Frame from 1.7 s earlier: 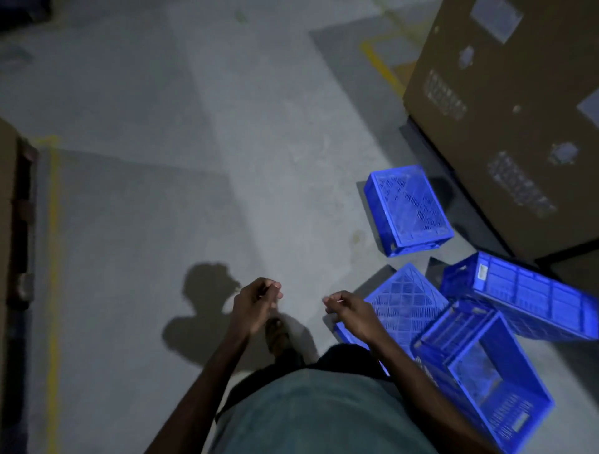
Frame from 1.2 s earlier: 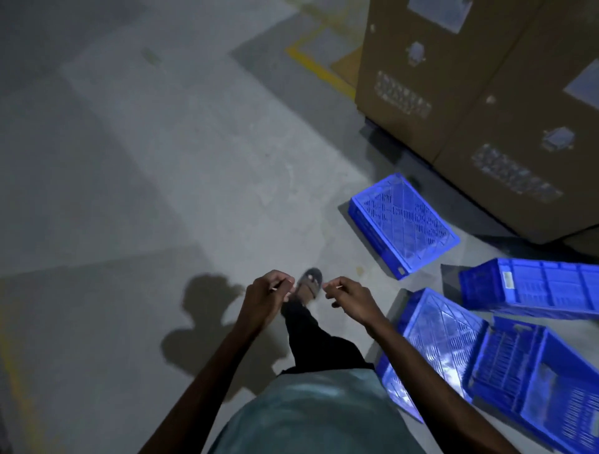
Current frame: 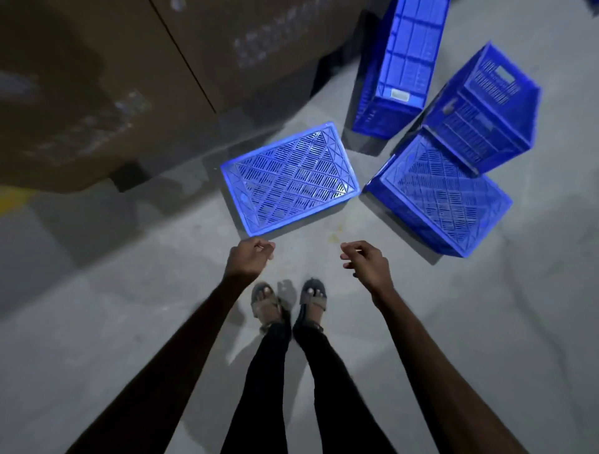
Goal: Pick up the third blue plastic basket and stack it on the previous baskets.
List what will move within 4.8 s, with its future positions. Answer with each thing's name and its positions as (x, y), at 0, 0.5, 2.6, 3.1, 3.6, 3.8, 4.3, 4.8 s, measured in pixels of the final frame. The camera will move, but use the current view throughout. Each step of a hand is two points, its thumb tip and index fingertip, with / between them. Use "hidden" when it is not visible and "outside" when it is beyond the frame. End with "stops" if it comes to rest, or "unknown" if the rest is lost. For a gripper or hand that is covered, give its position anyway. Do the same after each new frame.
blue plastic basket: (290, 179) (290, 179) (295, 225) stops
left hand: (274, 243)/(273, 251) (254, 227)/(245, 229) (222, 201)/(232, 206) unknown
right hand: (343, 245)/(342, 252) (347, 194)/(352, 196) (367, 206)/(354, 210) unknown

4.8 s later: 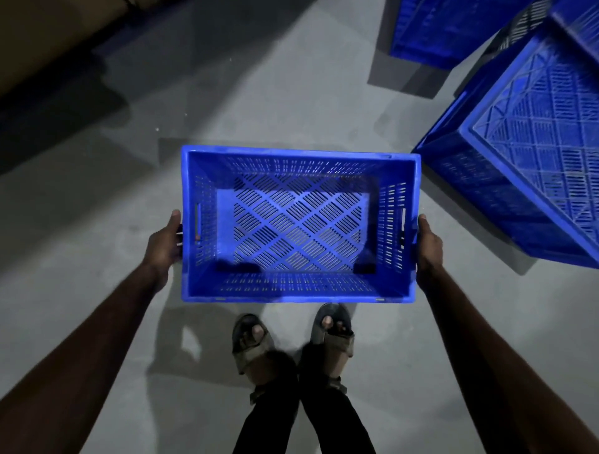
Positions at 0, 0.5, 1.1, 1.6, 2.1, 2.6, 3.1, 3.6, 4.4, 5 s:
blue plastic basket: (299, 225) (301, 222) (320, 291) hidden hidden hidden hidden hidden hidden hidden
left hand: (179, 211)/(197, 231) (180, 184)/(210, 221) outside/(83, 309) unknown
right hand: (419, 214)/(402, 233) (425, 195)/(395, 221) outside/(517, 284) unknown

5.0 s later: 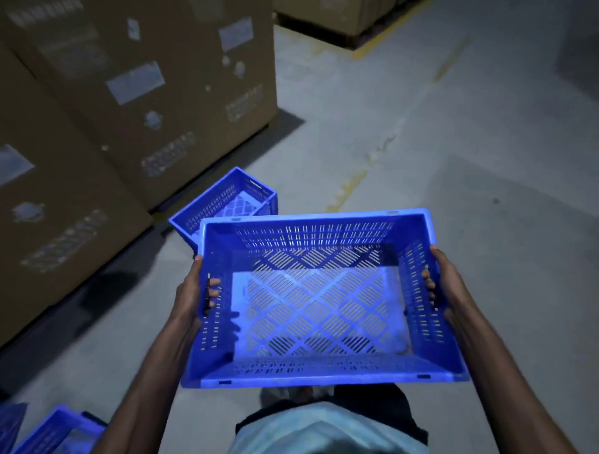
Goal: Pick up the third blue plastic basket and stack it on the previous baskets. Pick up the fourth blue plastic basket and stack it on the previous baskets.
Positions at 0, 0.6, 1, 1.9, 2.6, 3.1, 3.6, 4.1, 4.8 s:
blue plastic basket: (321, 300) (258, 172) (223, 171) (213, 189) (211, 189) (211, 189) (211, 189) (211, 187) (218, 194)
left hand: (201, 255)/(219, 282) (166, 165)/(185, 180) (150, 175)/(171, 191) (159, 199)/(170, 212) (215, 176)/(221, 187) (288, 178)/(293, 184) (271, 194)/(274, 200) (225, 202)/(213, 196) (232, 217)/(232, 211)
right hand: (428, 246)/(426, 279) (298, 107)/(305, 128) (244, 114)/(252, 131) (231, 142)/(240, 158) (248, 160)/(252, 160) (301, 159)/(304, 159) (286, 170)/(290, 170) (239, 189)/(235, 180) (253, 194)/(249, 195)

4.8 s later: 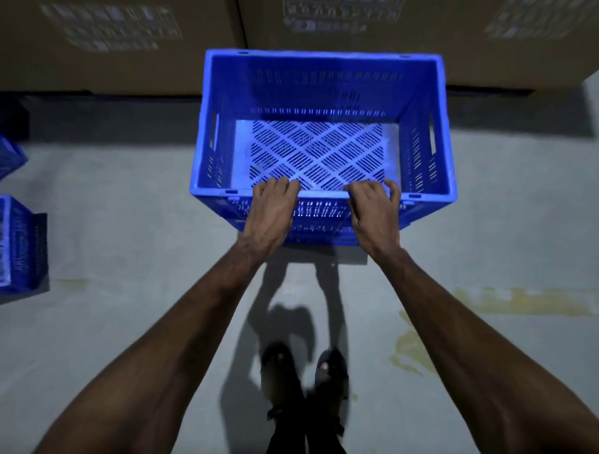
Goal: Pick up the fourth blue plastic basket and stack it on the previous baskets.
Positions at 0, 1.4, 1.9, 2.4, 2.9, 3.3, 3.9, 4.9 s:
left hand: (283, 205)/(291, 196) (285, 197)/(291, 189) (302, 197)/(298, 172) (284, 386)/(269, 324) unknown
right hand: (357, 201)/(350, 195) (354, 196)/(353, 193) (339, 200)/(351, 180) (359, 326)/(383, 286) outside outside unknown

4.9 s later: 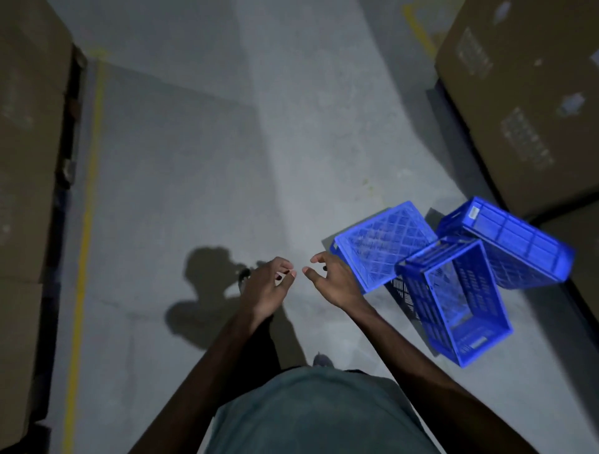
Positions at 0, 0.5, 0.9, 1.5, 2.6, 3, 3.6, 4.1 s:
blue plastic basket: (506, 242) (506, 242) (506, 242) (506, 242) (506, 242) (506, 242) (506, 242) (503, 259)
left hand: (294, 272)/(292, 272) (260, 142)/(260, 143) (294, 74)/(294, 76) (381, 20)/(382, 22) (478, 95)/(477, 95) (447, 145)/(447, 144) (483, 190)/(479, 190) (490, 210)/(489, 214)
right hand: (304, 268)/(311, 262) (278, 144)/(286, 146) (310, 89)/(316, 93) (386, 33)/(389, 41) (457, 121)/(450, 127) (427, 171)/(423, 173) (468, 210)/(461, 216) (485, 224)/(479, 240)

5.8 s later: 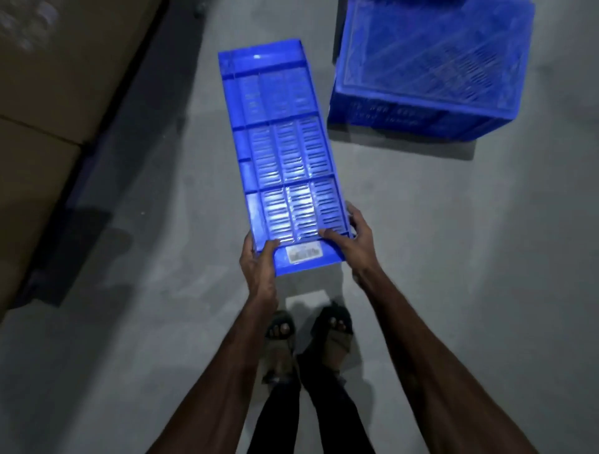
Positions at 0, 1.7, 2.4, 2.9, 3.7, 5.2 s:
blue plastic basket: (285, 157) hidden (329, 222) (322, 211) (322, 211) (379, 419)

